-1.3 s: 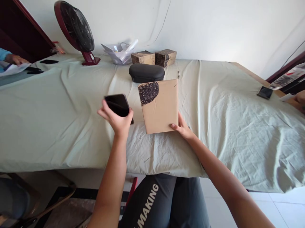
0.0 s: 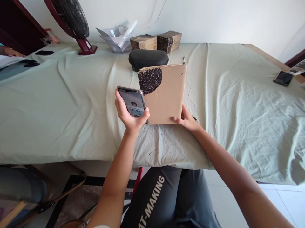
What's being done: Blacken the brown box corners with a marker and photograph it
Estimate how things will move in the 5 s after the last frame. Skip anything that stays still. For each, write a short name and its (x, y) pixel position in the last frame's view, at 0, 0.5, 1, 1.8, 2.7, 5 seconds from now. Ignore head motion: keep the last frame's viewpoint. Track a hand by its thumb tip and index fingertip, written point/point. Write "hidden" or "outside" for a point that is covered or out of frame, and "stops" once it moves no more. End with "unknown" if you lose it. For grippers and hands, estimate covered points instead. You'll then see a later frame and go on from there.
brown cardboard box with one blackened corner: (163, 94) (165, 92) (171, 91) (162, 97) (159, 95) (174, 92)
black smartphone: (132, 102) (132, 110) (129, 111) stops
left hand: (148, 105)/(115, 88) (140, 110)/(122, 102) (150, 105)/(151, 95) (139, 101)/(150, 99) (146, 108)/(149, 101) unknown
right hand: (172, 118)/(174, 96) (173, 118)/(175, 95) (194, 105)/(177, 97) unknown

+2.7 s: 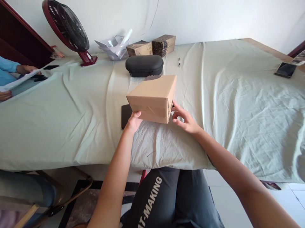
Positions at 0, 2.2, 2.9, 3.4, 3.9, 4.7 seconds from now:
brown cardboard box with one blackened corner: (152, 98) (167, 94) stops
right hand: (172, 120)/(172, 100) (178, 115)/(171, 105) (178, 115)/(170, 106) (178, 116)/(171, 105) (179, 115)/(172, 105) (186, 107)/(174, 103)

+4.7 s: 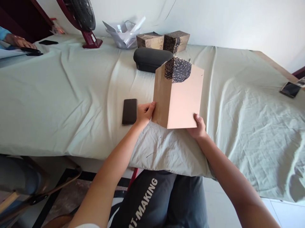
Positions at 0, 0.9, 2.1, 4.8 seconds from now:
brown cardboard box with one blackened corner: (178, 94) (173, 96) (173, 97) (175, 108)
left hand: (157, 101)/(145, 113) (152, 100)/(144, 112) (147, 99)/(142, 112) (146, 109)/(149, 85)
right hand: (196, 113)/(182, 106) (194, 111)/(177, 110) (185, 119)/(179, 107) (180, 127)/(177, 109)

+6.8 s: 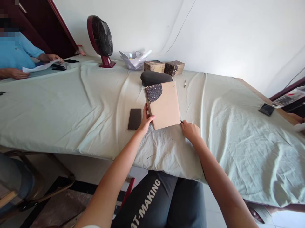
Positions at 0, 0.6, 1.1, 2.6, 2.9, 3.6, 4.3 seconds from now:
brown cardboard box with one blackened corner: (163, 105) (165, 106) (165, 107) (164, 112) (164, 110) (160, 106) (159, 106)
black marker pen: (183, 123) (189, 131) (188, 99) (181, 103) (192, 96) (184, 119) (190, 133)
right hand: (183, 123)/(184, 127) (190, 133)/(189, 127) (187, 93)/(182, 91) (170, 96)/(171, 102) (188, 84)/(182, 93) (181, 120)/(184, 119) (185, 131)/(188, 131)

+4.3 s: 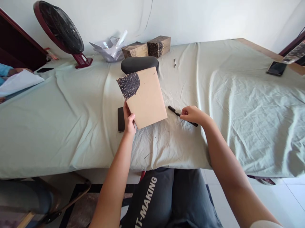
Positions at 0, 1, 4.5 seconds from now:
brown cardboard box with one blackened corner: (143, 98) (145, 98) (160, 101)
black marker pen: (187, 120) (175, 111) hidden
right hand: (182, 118)/(185, 118) (171, 112)/(174, 110) (166, 124)/(167, 97)

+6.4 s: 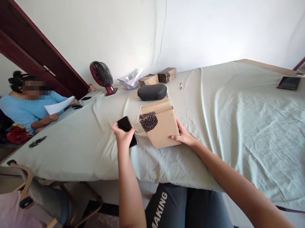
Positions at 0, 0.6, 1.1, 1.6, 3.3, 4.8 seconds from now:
brown cardboard box with one blackened corner: (160, 124) (163, 119) (166, 118) (163, 120) (170, 117) (166, 126)
black smartphone: (127, 130) (128, 144) (132, 145) (132, 147) (130, 138) (130, 138)
left hand: (134, 127)/(117, 123) (154, 138)/(129, 130) (161, 139)/(135, 127) (141, 141)/(124, 136) unknown
right hand: (170, 137)/(172, 115) (171, 136)/(171, 116) (170, 135)/(170, 118) (170, 136)/(172, 115) (183, 126)/(175, 122) unknown

